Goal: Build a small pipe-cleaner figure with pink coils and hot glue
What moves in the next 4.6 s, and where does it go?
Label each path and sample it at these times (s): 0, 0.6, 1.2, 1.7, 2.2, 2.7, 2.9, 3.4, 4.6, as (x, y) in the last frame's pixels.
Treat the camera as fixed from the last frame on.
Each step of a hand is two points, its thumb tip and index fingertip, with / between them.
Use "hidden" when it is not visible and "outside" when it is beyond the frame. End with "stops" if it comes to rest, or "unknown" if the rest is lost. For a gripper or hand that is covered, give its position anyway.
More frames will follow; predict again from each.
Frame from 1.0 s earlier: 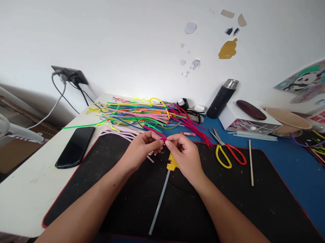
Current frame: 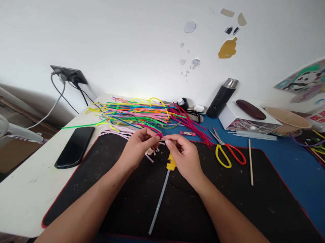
magenta pipe-cleaner coil: (159, 134) (157, 132) (160, 141) (163, 143) (165, 144) (162, 141) (161, 140) (163, 141) (167, 137)
left hand: (163, 136)/(156, 139) (161, 133)/(155, 136) (158, 140)/(160, 141) (159, 144)/(165, 144) (160, 144)/(166, 145) (157, 139)/(161, 139) (157, 140)/(162, 140) (158, 141)/(166, 138) (150, 148)/(153, 149)
right hand: (167, 140)/(163, 139) (164, 143)/(166, 151) (166, 138)/(165, 145) (168, 137)/(167, 144) (168, 137)/(167, 144) (166, 138)/(166, 146) (164, 140)/(164, 150) (163, 141)/(164, 149) (168, 137)/(169, 146)

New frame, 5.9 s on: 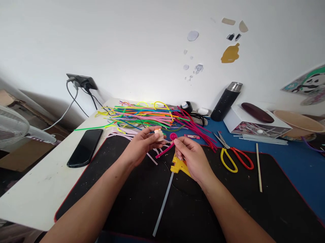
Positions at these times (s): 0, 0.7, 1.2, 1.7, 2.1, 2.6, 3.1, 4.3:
small cream pipe-cleaner figure with orange center: (159, 135) (164, 141) (165, 144) stops
left hand: (162, 133)/(161, 130) (169, 145)/(168, 128) (168, 146)/(168, 140) (168, 147)/(168, 142) (169, 147)/(168, 143) (169, 147)/(168, 142) (170, 147)/(169, 143) (169, 147)/(167, 140)
right hand: (173, 138)/(175, 147) (170, 141)/(175, 153) (171, 141)/(174, 152) (171, 141)/(174, 152) (171, 141)/(175, 153) (172, 140)/(177, 153) stops

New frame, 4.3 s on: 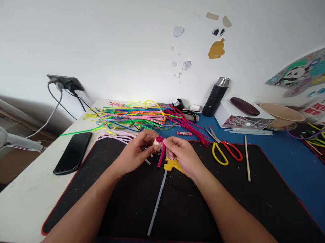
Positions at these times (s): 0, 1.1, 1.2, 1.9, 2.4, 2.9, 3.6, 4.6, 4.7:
magenta pipe-cleaner coil: (160, 140) (160, 140) (160, 140) (161, 140) (150, 134) (147, 131) (152, 135) (158, 136) (158, 137)
small cream pipe-cleaner figure with orange center: (157, 144) (157, 144) (157, 144) (157, 144) (153, 140) (151, 138) (155, 142) (158, 142) (158, 142)
left hand: (160, 146)/(158, 139) (159, 146)/(158, 141) (159, 146)/(158, 141) (159, 146)/(158, 141) (152, 139)/(149, 132) (150, 136)/(146, 129) (155, 140)/(152, 134) (161, 147)/(157, 136) (161, 147)/(157, 137)

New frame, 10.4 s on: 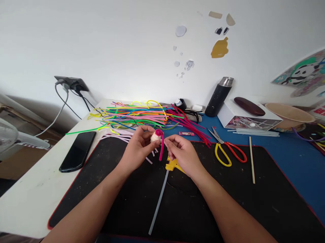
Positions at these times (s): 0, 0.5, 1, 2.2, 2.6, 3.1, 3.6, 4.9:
magenta pipe-cleaner coil: (159, 134) (161, 141) (159, 142) (164, 141) (164, 141) (162, 140) (155, 137) (150, 136)
small cream pipe-cleaner figure with orange center: (155, 138) (155, 138) (155, 137) (154, 134) (154, 135) (155, 138) (152, 140) (145, 136)
left hand: (162, 140)/(154, 132) (159, 142)/(157, 138) (161, 140)/(155, 134) (158, 136)/(156, 128) (159, 137)/(155, 133) (161, 140)/(163, 134) (162, 142)/(162, 138) (155, 134)/(152, 137)
right hand: (163, 139)/(164, 145) (165, 137)/(166, 142) (163, 139)/(164, 143) (166, 138)/(167, 142) (166, 137)/(168, 143) (165, 137)/(167, 144) (162, 136)/(164, 143) (183, 168)/(179, 159)

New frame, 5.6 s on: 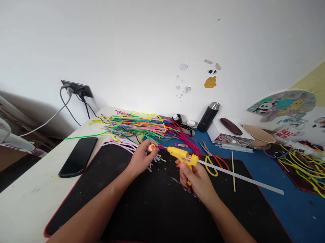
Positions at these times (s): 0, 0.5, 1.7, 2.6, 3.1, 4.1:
yellow hot glue gun: (184, 157) (174, 161) (175, 159) stops
right hand: (181, 161)/(175, 164) (168, 164)/(168, 177) (169, 161)/(170, 177) (169, 162)/(167, 173) (169, 161)/(168, 172) (169, 159)/(173, 176)

